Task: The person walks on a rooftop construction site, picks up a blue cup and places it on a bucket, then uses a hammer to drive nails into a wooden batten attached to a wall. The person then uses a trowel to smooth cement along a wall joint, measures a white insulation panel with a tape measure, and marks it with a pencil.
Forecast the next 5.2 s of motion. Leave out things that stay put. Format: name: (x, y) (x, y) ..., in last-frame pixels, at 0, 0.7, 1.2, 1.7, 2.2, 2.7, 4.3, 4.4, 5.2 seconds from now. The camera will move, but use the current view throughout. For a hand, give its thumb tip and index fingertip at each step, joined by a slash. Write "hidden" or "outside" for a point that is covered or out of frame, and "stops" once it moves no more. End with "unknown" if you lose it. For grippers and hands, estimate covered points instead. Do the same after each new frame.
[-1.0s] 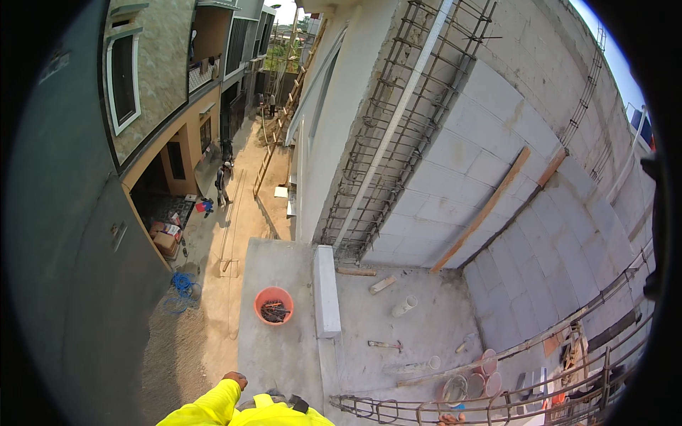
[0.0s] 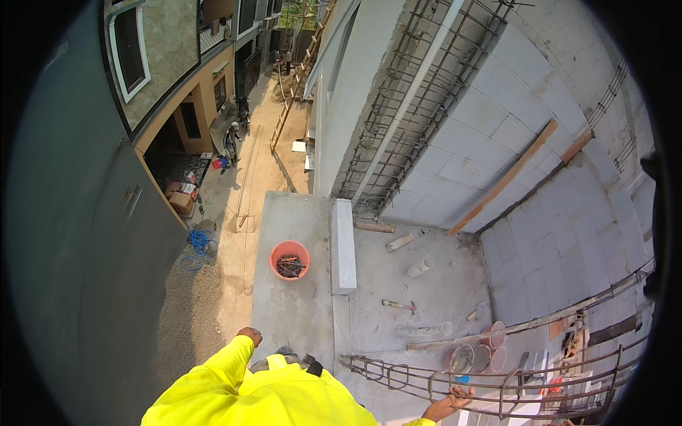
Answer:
left hand: (259, 338)/(259, 340) (255, 342)/(257, 343) (249, 340)/(252, 337) (250, 340)/(252, 338) (252, 338)/(254, 337) (255, 338)/(256, 337) (243, 338)/(245, 335) (244, 338)/(246, 335) (253, 339)/(253, 335)
right hand: (449, 399)/(471, 388) (450, 399)/(471, 387) (446, 399)/(469, 389) (450, 399)/(470, 389) (451, 401)/(470, 389) (454, 399)/(472, 389) (457, 400)/(474, 390) (457, 400)/(474, 390) outside

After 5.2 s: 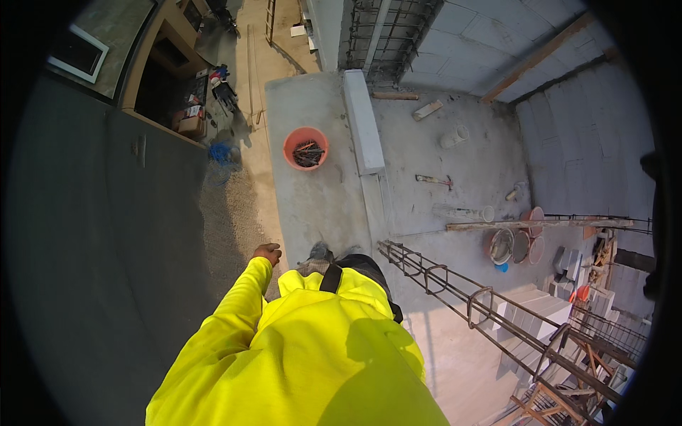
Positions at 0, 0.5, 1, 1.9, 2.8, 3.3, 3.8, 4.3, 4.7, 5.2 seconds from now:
left hand: (278, 252)/(278, 246) (287, 249)/(287, 241) (282, 252)/(282, 243) (357, 260)/(359, 249) (443, 293)/(440, 287) (486, 245)/(482, 241) (454, 244)/(451, 240) (497, 285)/(491, 268) (501, 289)/(492, 272) (501, 290)/(489, 274)
right hand: (403, 338)/(408, 332) (408, 317)/(416, 309) (424, 314)/(443, 308) (409, 345)/(423, 337) (370, 366)/(375, 364) (487, 357)/(490, 357) (494, 341)/(500, 340) (514, 293)/(520, 291) (497, 274)/(506, 270) (500, 279)/(508, 273)

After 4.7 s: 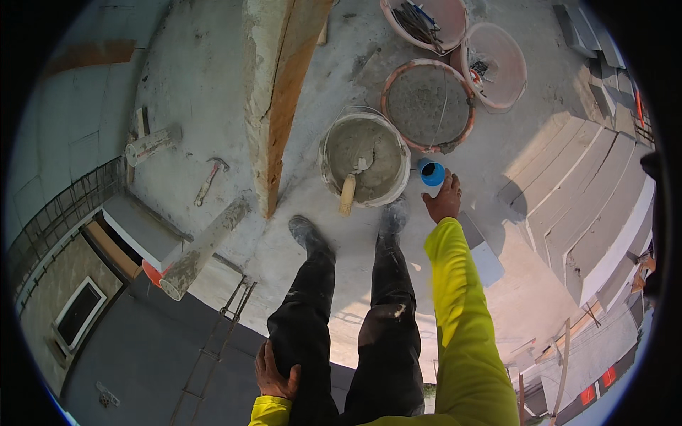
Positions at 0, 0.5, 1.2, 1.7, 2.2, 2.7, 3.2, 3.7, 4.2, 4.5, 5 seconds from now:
small blue plastic cup: (432, 174) (435, 198) outside outside hidden hidden hidden hidden outside (164, 2) (163, 12)
left hand: (301, 366)/(267, 342) (303, 366)/(270, 343) (233, 357)/(216, 345) (228, 345)/(221, 341) (195, 278)/(195, 278) (112, 200)/(113, 204) (102, 171)/(105, 176) (85, 175)/(93, 180) (94, 218)/(104, 218) (117, 272)/(126, 268) (127, 275)/(131, 263)
right hand: (426, 196)/(449, 169) (432, 213)/(448, 183) outside unknown

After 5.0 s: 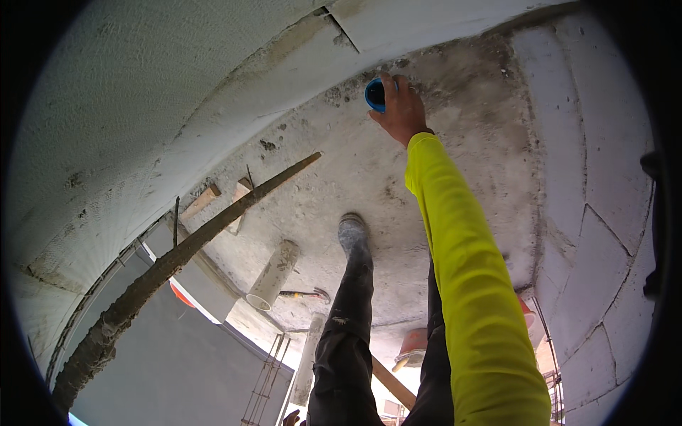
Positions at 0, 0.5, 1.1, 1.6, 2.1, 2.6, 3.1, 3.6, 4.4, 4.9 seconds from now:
small blue plastic cup: (377, 95) (373, 95) (377, 95) (391, 137) (495, 317) (504, 292) (513, 283) stops
left hand: (302, 422)/(295, 411) (300, 415)/(294, 405) (286, 401)/(277, 387) (291, 403)/(285, 389) (214, 364)/(210, 346) (195, 349)/(190, 336) (222, 363)/(216, 350) (267, 357)/(260, 339) (239, 338)/(216, 313) (273, 353)/(261, 342)
right hand: (374, 111)/(384, 74) (371, 114)/(384, 69) (396, 143)/(412, 99) (386, 152)/(396, 114) (483, 321)/(512, 314) (496, 295)/(515, 293) (509, 285)/(528, 284) (497, 344)/(494, 342) unknown

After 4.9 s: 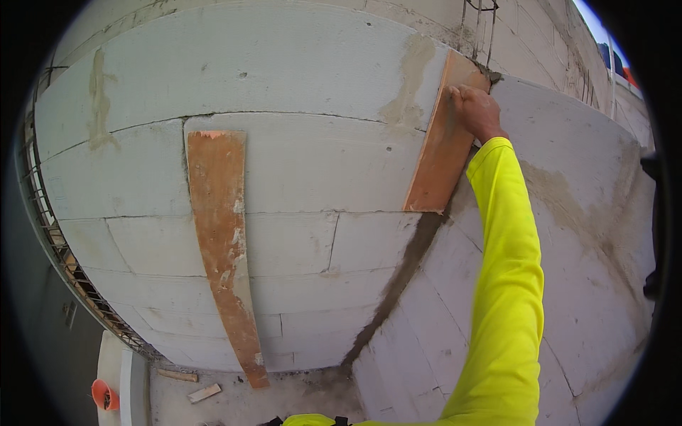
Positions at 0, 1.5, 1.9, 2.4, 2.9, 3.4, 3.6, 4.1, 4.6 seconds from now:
claw hammer with red neck: outside outside outside outside outside outside (243, 417) (437, 306) (462, 199)
left hand: outside outside outside outside outside outside outside (312, 317)/(323, 306) (439, 217)/(449, 221)

